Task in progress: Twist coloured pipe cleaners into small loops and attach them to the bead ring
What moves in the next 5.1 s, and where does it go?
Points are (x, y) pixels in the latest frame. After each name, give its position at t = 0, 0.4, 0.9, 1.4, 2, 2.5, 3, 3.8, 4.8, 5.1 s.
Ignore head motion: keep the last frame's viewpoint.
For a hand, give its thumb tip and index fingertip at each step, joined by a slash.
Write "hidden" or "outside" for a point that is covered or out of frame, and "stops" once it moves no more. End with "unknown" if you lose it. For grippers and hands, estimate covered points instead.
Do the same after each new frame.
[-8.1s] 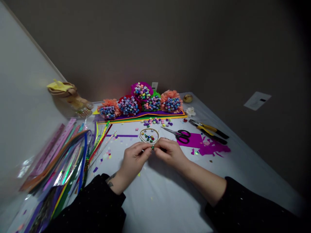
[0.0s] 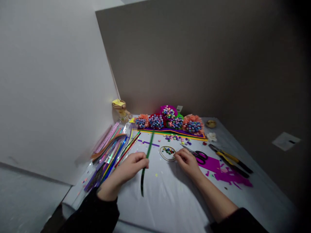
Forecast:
green foil strip: (146, 162) (143, 156) hidden hidden hidden (127, 145) stops
red foil strip: (128, 150) (128, 150) (128, 150) (131, 148) (135, 146) (175, 157) (177, 152) (165, 163) (165, 157) (163, 156)
red foil strip: hidden hidden hidden hidden hidden (180, 157) (179, 154) (161, 149) (139, 139) (139, 139)
white-backed foil strip: hidden hidden hidden hidden hidden (158, 147) (136, 159) hidden hidden hidden
left hand: (149, 161)/(147, 167) (145, 157)/(145, 158) (129, 143)/(129, 145) (130, 145)/(131, 146) (138, 146)/(135, 144) (162, 155)/(160, 157) (144, 142)/(144, 144) (160, 160)/(164, 160) (153, 158)/(156, 158) (152, 156)/(153, 156)
right hand: (176, 154)/(175, 157) (178, 154)/(175, 154) (177, 154)/(175, 155) (176, 155)/(175, 156) (175, 155)/(174, 156) (177, 152)/(177, 154) (182, 148)/(183, 150) (172, 156)/(174, 159) (179, 156)/(177, 149) (176, 159)/(172, 158)

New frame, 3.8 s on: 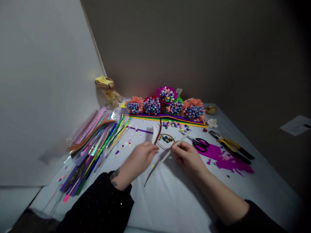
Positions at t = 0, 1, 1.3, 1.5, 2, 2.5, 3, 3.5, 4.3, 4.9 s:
red foil strip: (165, 156) (166, 148) (162, 147) (162, 144) (166, 145) (168, 145) (169, 145) (169, 144) (168, 149) (162, 154)
red foil strip: (156, 138) (129, 126) stops
left hand: (155, 150)/(160, 151) (147, 148)/(150, 149) (145, 146)/(147, 146) (147, 147)/(148, 148) (156, 151)/(159, 147) (157, 148)/(159, 145) (163, 154)/(166, 157) (163, 151)/(164, 155) (162, 154)/(165, 156) (156, 145)/(154, 149)
right hand: (171, 145)/(172, 149) (179, 145)/(177, 137) (174, 148)/(169, 148) (175, 146)/(170, 147) (170, 144)/(168, 148) (167, 145)/(169, 147) (165, 149)/(167, 151) (165, 151)/(166, 150) (166, 155)/(167, 157) (165, 167)/(160, 169)

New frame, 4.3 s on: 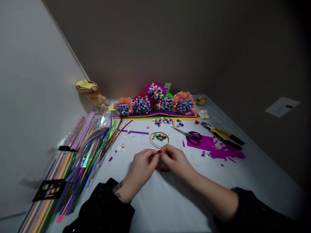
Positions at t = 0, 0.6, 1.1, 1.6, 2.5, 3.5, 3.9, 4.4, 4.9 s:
red foil strip: (159, 153) (155, 161) (157, 152) (157, 152) (163, 160) (156, 145) (159, 152) (168, 145) (166, 148)
left hand: (157, 156)/(160, 156) (150, 148)/(149, 152) (148, 148)/(150, 151) (152, 154)/(155, 157) (157, 158)/(161, 162) (159, 154)/(157, 161) (156, 154)/(158, 156) (156, 157)/(159, 161) (157, 155)/(157, 162)
right hand: (161, 156)/(163, 158) (161, 170)/(155, 173) (157, 159)/(162, 164) (157, 158)/(161, 161) (163, 154)/(159, 152) (163, 155)/(164, 156) (160, 157)/(163, 160) (165, 148)/(166, 150) (160, 158)/(161, 155)

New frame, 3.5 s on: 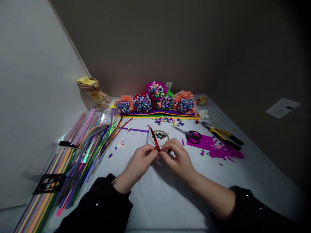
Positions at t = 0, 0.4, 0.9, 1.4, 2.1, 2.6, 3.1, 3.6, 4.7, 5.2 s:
red foil strip: (156, 142) (159, 149) (167, 143) (165, 146) (167, 146) (169, 149) (174, 151) (165, 143) stops
left hand: (158, 151)/(157, 158) (155, 151)/(157, 153) (156, 154)/(158, 158) (156, 152)/(157, 159) (154, 153)/(156, 158) (155, 153)/(155, 159) (156, 155)/(157, 161) (153, 152)/(155, 157) (155, 155)/(158, 158) (156, 157)/(159, 161)
right hand: (163, 152)/(163, 153) (159, 154)/(163, 157) (164, 145)/(165, 148) (159, 155)/(160, 152) (162, 146)/(164, 152) (158, 155)/(160, 154) (159, 154)/(162, 159) (159, 152)/(162, 156) (158, 157)/(164, 158) (160, 150)/(164, 154)

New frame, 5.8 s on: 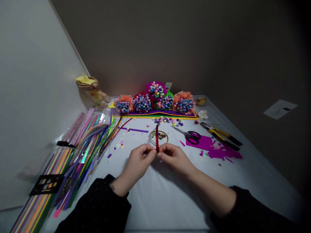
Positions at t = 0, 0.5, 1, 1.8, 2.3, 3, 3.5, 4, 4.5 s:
red foil strip: (157, 141) (152, 147) (151, 145) (154, 141) stops
left hand: (155, 151)/(155, 154) (155, 150)/(154, 154) (156, 152)/(154, 157) (156, 154)/(157, 157) (156, 152)/(156, 157) (158, 157)/(159, 162) (156, 151)/(156, 157) (156, 152)/(156, 157) (157, 154)/(157, 159)

